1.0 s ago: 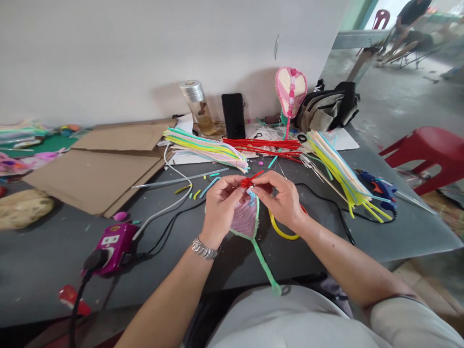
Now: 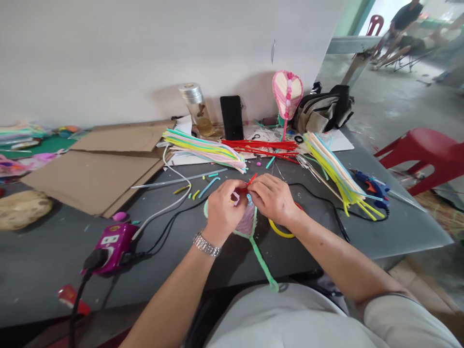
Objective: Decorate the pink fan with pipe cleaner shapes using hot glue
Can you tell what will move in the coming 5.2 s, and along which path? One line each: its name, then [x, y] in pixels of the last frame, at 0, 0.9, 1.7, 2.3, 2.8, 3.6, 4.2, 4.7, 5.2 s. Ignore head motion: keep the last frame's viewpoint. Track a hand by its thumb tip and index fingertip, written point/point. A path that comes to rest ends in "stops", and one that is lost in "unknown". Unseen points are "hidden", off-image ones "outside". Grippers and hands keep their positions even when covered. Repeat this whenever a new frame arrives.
short red pipe cleaner: [249, 184] [250, 182] [248, 187] [247, 187] [248, 188] [250, 195] [249, 186] [244, 186] [249, 186]
left hand: [242, 193]/[247, 189] [242, 191]/[245, 189] [243, 193]/[246, 189] [245, 192]/[244, 188] [245, 192]/[246, 190] [245, 194]/[247, 195] [248, 187]/[246, 184] [250, 188]/[246, 187] [248, 193]/[249, 189]

